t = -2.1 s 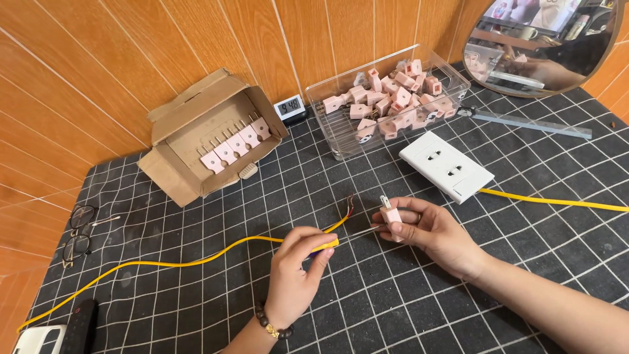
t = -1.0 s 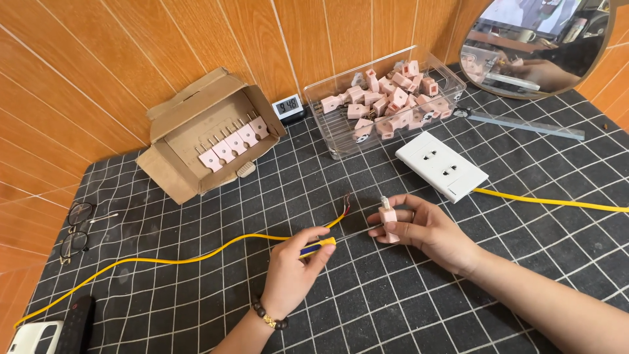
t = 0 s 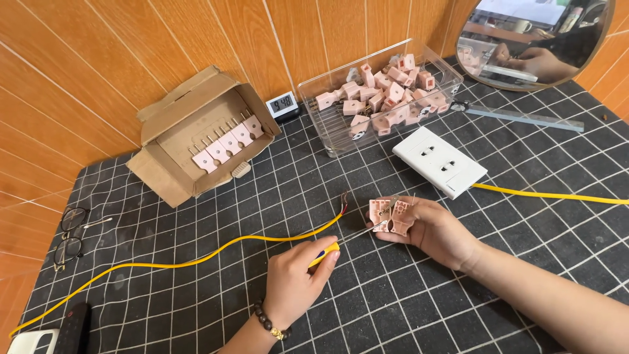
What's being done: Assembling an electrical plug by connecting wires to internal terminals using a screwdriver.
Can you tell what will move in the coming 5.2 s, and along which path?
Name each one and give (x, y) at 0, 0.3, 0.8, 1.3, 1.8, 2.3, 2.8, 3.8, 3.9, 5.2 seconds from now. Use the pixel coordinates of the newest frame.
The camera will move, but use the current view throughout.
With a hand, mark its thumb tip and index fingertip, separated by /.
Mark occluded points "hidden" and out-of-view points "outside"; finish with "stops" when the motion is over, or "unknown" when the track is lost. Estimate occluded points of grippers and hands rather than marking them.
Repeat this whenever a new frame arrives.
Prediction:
pink plug shell half: (379, 213) (382, 216) (391, 204) (392, 201) (411, 192) (411, 199) (416, 198) (410, 194) (406, 193) (414, 192)
pink plug shell half: (402, 216) (406, 214) (404, 216) (412, 202) (432, 181) (430, 186) (428, 178) hidden hidden (436, 184)
metal plug prong: (392, 210) (390, 217) (386, 230) stops
right hand: (400, 217)/(373, 204) (389, 222)/(378, 206) (405, 215)/(393, 194) (402, 207)/(393, 190) (418, 191)/(413, 179) (421, 197)/(411, 191) (419, 179)/(434, 193) (407, 199)/(405, 196) (405, 203)/(403, 198) (390, 231)/(378, 224)

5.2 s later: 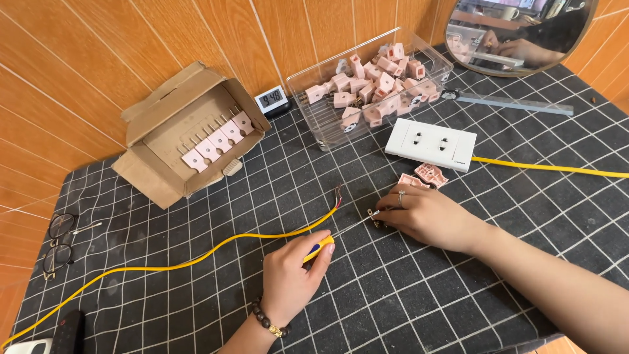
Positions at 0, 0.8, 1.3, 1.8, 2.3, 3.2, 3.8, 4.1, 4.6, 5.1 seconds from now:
metal plug prong: (374, 214) (379, 202) (390, 205) (389, 207) (390, 207) (388, 208) (387, 207) (387, 207) (391, 214) hidden
left hand: (331, 246)/(328, 233) (324, 248)/(321, 231) (324, 246)/(327, 232) (323, 248)/(333, 241) (331, 251)/(333, 232) (322, 247)/(328, 234) (332, 251)/(330, 229) (316, 240)/(327, 234) (309, 238)/(321, 233) (309, 238)/(320, 233)
right hand: (386, 223)/(374, 217) (394, 211)/(384, 201) (394, 207)/(389, 206) (393, 211)/(388, 211) (391, 211)/(389, 211) (389, 212)/(387, 212) (388, 211)/(387, 210) (387, 211)/(386, 211) (388, 212)/(386, 207) (377, 232)/(374, 221)

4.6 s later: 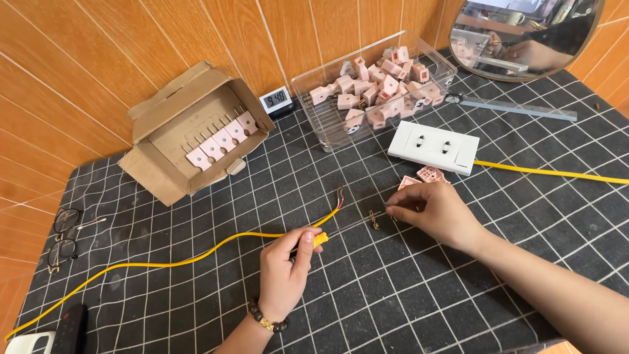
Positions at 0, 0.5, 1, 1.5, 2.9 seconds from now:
metal plug prong: (374, 219) (374, 219) (368, 235) hidden (389, 206)
left hand: (310, 237)/(321, 232) (310, 237)/(321, 233) (310, 238)/(321, 234) (310, 238)/(321, 235) (318, 247)/(330, 236)
right hand: (389, 213)/(387, 208) (377, 232)/(375, 221) (364, 256)/(365, 235) (382, 233)/(377, 228) (391, 211)/(383, 206)

